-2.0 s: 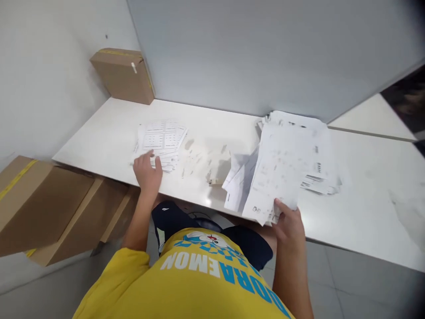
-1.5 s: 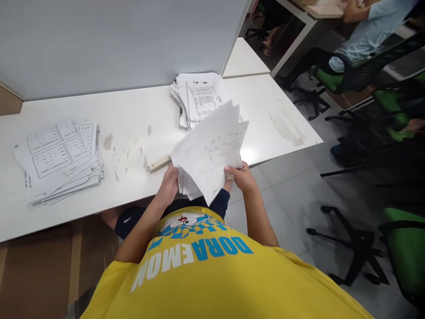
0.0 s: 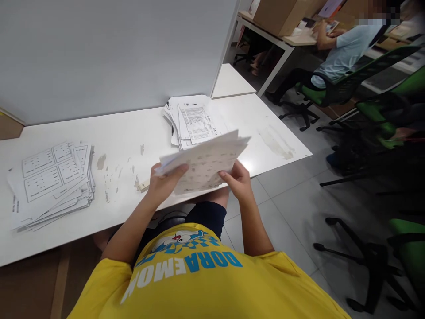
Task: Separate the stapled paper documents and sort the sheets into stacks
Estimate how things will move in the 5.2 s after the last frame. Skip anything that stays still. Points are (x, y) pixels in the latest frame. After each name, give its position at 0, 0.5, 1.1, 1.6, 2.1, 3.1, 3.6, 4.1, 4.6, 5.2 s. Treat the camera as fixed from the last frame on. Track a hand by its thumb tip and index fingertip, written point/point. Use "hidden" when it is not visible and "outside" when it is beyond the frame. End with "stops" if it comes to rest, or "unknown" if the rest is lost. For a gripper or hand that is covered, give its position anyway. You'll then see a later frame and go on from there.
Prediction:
paper packet with faint scattered print: (203, 163) (195, 163) (185, 155) (189, 176) (193, 169) (191, 174) (190, 174) (187, 177) (186, 175) (208, 98)
cream stapler: (144, 186) (144, 186) hidden hidden (158, 180) (158, 181) (159, 181) (160, 181) (161, 183) (162, 186)
left hand: (184, 165)/(188, 160) (182, 164)/(178, 159) (167, 150)/(167, 145) (171, 174)/(174, 165) (166, 180)/(165, 176) (166, 180)/(164, 175) (165, 180)/(165, 176) (165, 180)/(167, 177) (165, 182)/(167, 176) (167, 186)/(167, 178)
right hand: (219, 171)/(219, 162) (209, 167)/(209, 164) (198, 175)/(194, 168) (200, 181)/(202, 171) (188, 182)/(193, 173) (187, 186)/(190, 181) (185, 187)/(187, 182) (178, 191)/(181, 186) (179, 192)/(181, 187) (207, 136)/(206, 129)

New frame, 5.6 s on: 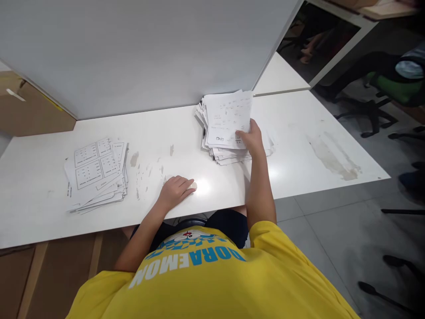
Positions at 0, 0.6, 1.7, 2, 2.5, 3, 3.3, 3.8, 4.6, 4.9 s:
paper packet with four printed tables: (93, 163) (91, 167) (159, 167) (176, 165) (194, 183) (214, 186) (216, 185) (221, 189) (225, 187) (225, 187)
left hand: (194, 188)/(194, 182) (125, 178)/(102, 168) (167, 191)/(170, 178) (153, 190)/(135, 162) (172, 182)/(163, 165) (185, 183)/(183, 166) (189, 188)/(190, 182) (189, 187)/(192, 179) (184, 184)/(187, 175) (186, 184)/(189, 176)
right hand: (237, 132)/(242, 119) (247, 127)/(258, 115) (164, 163)/(165, 150) (188, 177)/(185, 166) (204, 182)/(206, 167) (224, 189)/(222, 182) (211, 196)/(213, 188) (216, 200)/(220, 190) (219, 199)/(218, 194) (218, 200)/(218, 194)

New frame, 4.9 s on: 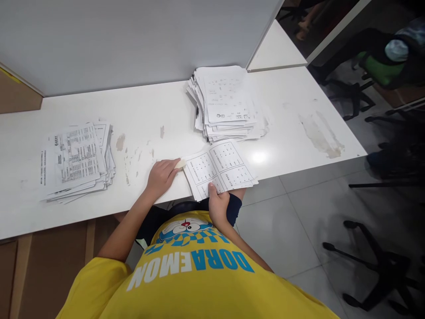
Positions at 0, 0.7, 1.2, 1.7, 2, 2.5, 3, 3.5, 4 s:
paper packet with four printed tables: (218, 169) (215, 167) (224, 97) (224, 102) stops
bank statement paper packet: (73, 157) (73, 157) (73, 157) (74, 160) (106, 156) (146, 165) (195, 171) (239, 178) (229, 165)
cream stapler: (174, 166) (176, 167) (170, 174) stops
left hand: (178, 168)/(180, 160) (182, 170)/(184, 161) (115, 168)/(92, 155) (90, 174)/(92, 166) (113, 176)/(113, 167) (101, 186)/(98, 165) (178, 171)/(170, 140) (218, 176)/(224, 140) (185, 166)/(184, 156)
right hand: (211, 182)/(211, 177) (216, 176)/(217, 172) (237, 103)/(242, 90) (154, 140)/(151, 136) (110, 163)/(115, 162) (153, 173)/(153, 163) (207, 175)/(209, 162) (238, 200)/(239, 185) (217, 177)/(223, 163)

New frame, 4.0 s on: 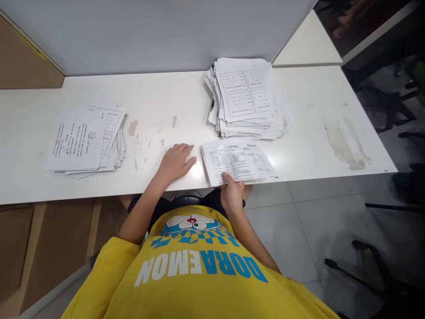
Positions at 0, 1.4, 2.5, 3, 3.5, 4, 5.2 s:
bank statement paper packet: (239, 161) (238, 101) (252, 141) (253, 117) (249, 103) stops
thick paper packet with text and round stamp: (78, 140) (84, 149) (101, 145) (103, 148) (104, 151) (113, 155) (188, 158)
left hand: (193, 157)/(194, 148) (74, 141)/(65, 140) (90, 150)/(79, 150) unknown
right hand: (225, 172)/(232, 159) (244, 119)/(269, 91) (256, 134)/(262, 133) (262, 129)/(276, 120) (178, 123)/(179, 116) (128, 148)/(130, 146) (191, 178)/(191, 169)

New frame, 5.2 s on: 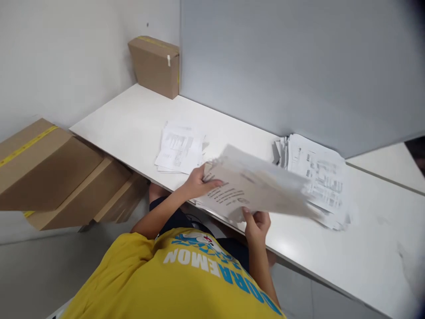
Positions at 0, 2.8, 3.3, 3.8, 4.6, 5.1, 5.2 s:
thick paper packet with text and round stamp: (256, 188) (235, 193) (271, 214) (309, 214) (264, 209) (240, 225) (243, 224)
left hand: (223, 184)/(220, 172) (223, 190)/(220, 182) (271, 199)/(269, 190) (273, 205)/(266, 193) (233, 197)/(224, 178) (214, 207)/(214, 201) (216, 205)/(218, 200)
right hand: (243, 206)/(243, 198) (264, 202)/(253, 192) (283, 231)/(285, 212) (298, 231)/(303, 213) (368, 251)/(313, 226) (276, 241)/(258, 221) (280, 240)/(263, 220)

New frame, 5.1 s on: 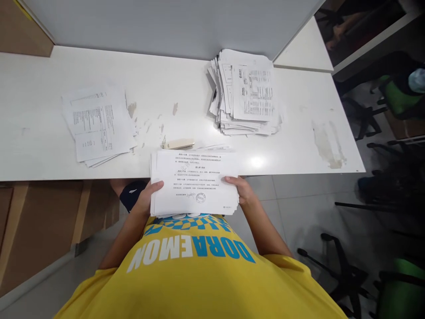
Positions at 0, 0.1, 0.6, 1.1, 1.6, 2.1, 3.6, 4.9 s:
thick paper packet with text and round stamp: (195, 182) (197, 179) (200, 182) (206, 187) (230, 157) (225, 158) (226, 158) (246, 83)
cream stapler: (180, 144) (180, 144) (180, 144) (180, 144) (180, 144) (184, 140) (192, 132) (182, 143)
left hand: (163, 182)/(168, 173) (163, 178)/(170, 170) (169, 173)/(175, 161) (183, 187)/(186, 172) (203, 158)/(196, 133) (182, 153)/(182, 137) (176, 147)/(191, 139) (181, 147)/(184, 126)
right hand: (224, 179)/(211, 168) (226, 176)/(214, 165) (233, 178)/(220, 170) (229, 188)/(223, 173) (247, 162)/(247, 149) (242, 158)/(239, 150) (242, 154)/(236, 147) (248, 95)/(271, 96)

